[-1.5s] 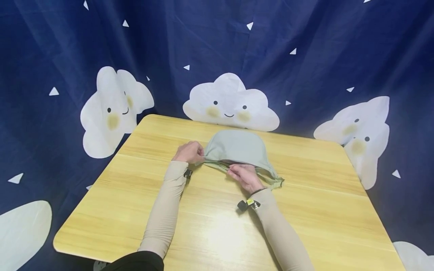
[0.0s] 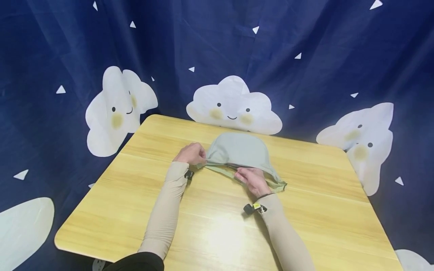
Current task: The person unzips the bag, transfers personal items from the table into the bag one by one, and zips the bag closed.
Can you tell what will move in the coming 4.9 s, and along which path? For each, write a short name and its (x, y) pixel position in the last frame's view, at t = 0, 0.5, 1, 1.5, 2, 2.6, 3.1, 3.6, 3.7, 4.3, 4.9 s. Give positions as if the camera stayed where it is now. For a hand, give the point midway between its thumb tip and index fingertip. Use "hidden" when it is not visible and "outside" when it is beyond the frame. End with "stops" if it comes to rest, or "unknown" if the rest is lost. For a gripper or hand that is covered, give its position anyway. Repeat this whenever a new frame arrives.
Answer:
right hand: (236, 171) (235, 172) (232, 173) (235, 173) (238, 173) (244, 172) stops

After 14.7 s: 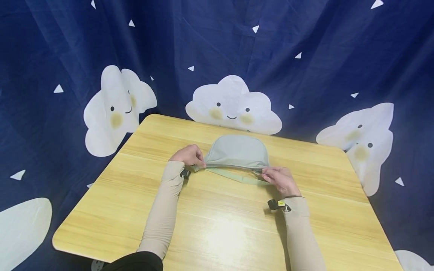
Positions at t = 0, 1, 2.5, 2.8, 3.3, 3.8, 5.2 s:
right hand: (261, 173) (262, 173) (269, 173) (272, 173) (273, 173) (276, 173) (282, 174)

